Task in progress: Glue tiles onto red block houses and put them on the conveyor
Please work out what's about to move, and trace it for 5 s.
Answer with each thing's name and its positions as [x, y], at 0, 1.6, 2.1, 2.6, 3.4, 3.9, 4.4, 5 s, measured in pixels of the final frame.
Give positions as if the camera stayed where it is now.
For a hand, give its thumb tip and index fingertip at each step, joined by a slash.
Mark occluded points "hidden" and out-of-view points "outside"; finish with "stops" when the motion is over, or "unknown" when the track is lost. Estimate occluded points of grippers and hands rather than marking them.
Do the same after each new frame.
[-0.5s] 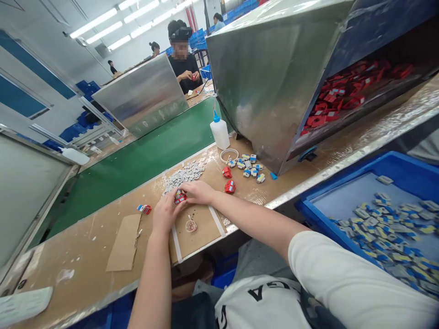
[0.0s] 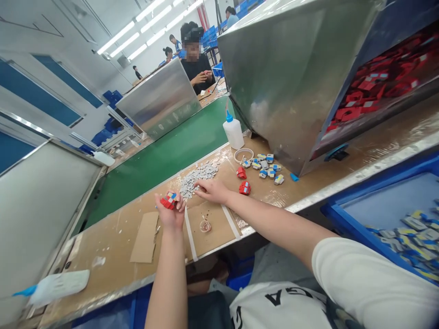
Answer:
red block house with blue and yellow top: [170, 200] hidden hidden [174, 201] [158, 209] [145, 218] [147, 228] [143, 237]

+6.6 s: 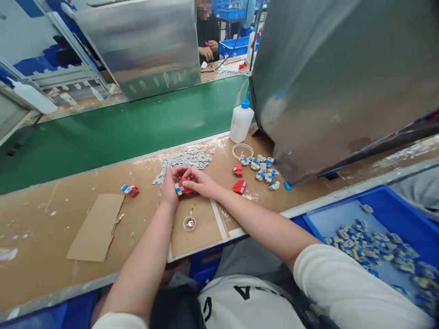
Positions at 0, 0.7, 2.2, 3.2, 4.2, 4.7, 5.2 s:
red block house with blue and yellow top: [184, 187] [185, 175] [245, 319] [236, 320] outside [195, 292] [194, 271]
left hand: [169, 163]/[188, 169] [186, 181]/[178, 180] outside/[212, 324] outside/[207, 316] outside [202, 326]/[175, 293] outside/[170, 306]
right hand: [182, 183]/[186, 180] [181, 182]/[192, 175] [248, 321]/[249, 269] outside/[251, 299] outside/[143, 301] unknown

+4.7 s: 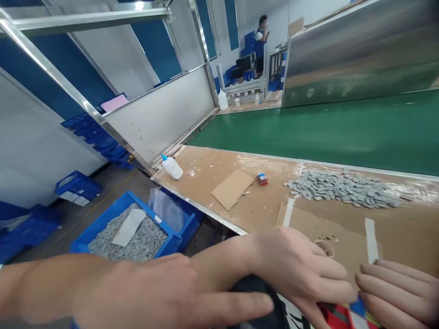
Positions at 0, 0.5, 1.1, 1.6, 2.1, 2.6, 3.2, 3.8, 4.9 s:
red block house with blue and yellow top: [351, 316] [366, 299] [343, 233] [340, 210] [333, 200] [337, 203] [329, 198] [346, 196] [353, 190]
red block house with blue and yellow top: [262, 178] [262, 178] [262, 178] [262, 178] [262, 178] [262, 178] [262, 178] hidden [303, 185]
left hand: outside/[312, 287] [324, 321]/[321, 293] [360, 247]/[319, 220] [351, 220]/[325, 203] [337, 211]/[320, 197] [343, 212]/[321, 199] [334, 207]/[318, 197] [295, 174]/[289, 171] [316, 193]/[302, 180]

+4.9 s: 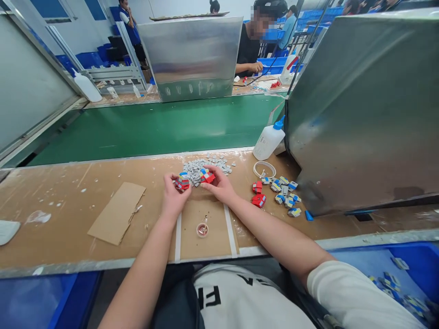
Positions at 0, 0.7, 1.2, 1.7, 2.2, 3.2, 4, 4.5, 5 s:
red block house with blue and yellow top: [206, 176] [203, 179] [202, 181] [205, 177] [207, 179] [215, 184] [211, 186] stops
red block house with blue and yellow top: [182, 183] [191, 181] [189, 181] [185, 175] [191, 181] [194, 186] [189, 182] [188, 186] [192, 186]
left hand: [191, 186]/[180, 179] [198, 190]/[194, 172] [198, 190]/[194, 173] [194, 182]/[186, 169] [199, 190]/[189, 176] [197, 200]/[193, 184] [176, 184]/[171, 182] [148, 191]/[149, 188] [193, 191]/[192, 180]
right hand: [202, 185]/[203, 168] [199, 187]/[200, 169] [198, 190]/[199, 173] [200, 186]/[203, 170] [200, 191]/[203, 171] [204, 193]/[209, 177] [201, 200]/[202, 182] stops

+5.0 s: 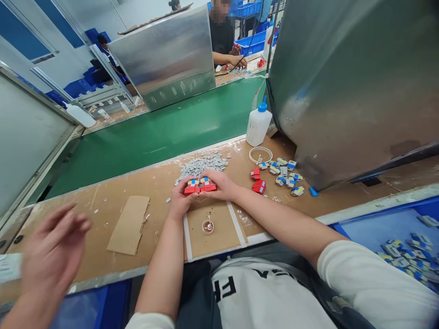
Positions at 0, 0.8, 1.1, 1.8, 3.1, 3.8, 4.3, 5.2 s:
red block house with blue and yellow top: [207, 185] [208, 186] [209, 182] [207, 173] [197, 137] [213, 113] stops
red block house with blue and yellow top: [192, 186] [194, 185] [190, 170] [179, 127] [240, 108] stops
red block piece: [255, 174] [255, 174] [255, 174] [255, 174] [255, 174] [255, 174] [241, 160] [196, 174]
left hand: [190, 192]/[190, 181] [199, 195]/[196, 180] [191, 178]/[188, 167] [181, 133]/[176, 134] [201, 145]/[197, 149] [219, 126]/[214, 124] [240, 168]/[246, 164] [202, 179]/[199, 167]
right hand: [199, 195]/[199, 181] [198, 198]/[198, 181] [197, 195]/[198, 178] [194, 189]/[197, 175] [206, 156]/[197, 168] [191, 186]/[194, 186] [195, 178]/[199, 181] [209, 218]/[220, 215]

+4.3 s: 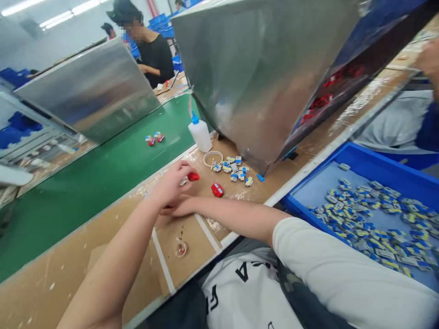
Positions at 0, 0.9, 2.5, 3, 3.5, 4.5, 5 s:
red block piece: [193, 175] [156, 204] [166, 209] [168, 209] [122, 218] [136, 210] [160, 209]
thin glue stick: hidden [178, 248] [171, 209] [173, 206] [178, 247] [179, 252] [179, 252]
left hand: [191, 185]/[195, 179] [159, 209]/[156, 197] [171, 210]/[170, 202] [172, 212]/[171, 207] [132, 209]/[126, 213] [139, 210]/[131, 209] [165, 211]/[160, 205]
right hand: [153, 210]/[160, 211] [175, 247]/[186, 238] [173, 205]/[184, 207] [171, 206]/[182, 207] [179, 249]/[190, 241] [152, 206]/[153, 208] [161, 207]/[161, 207]

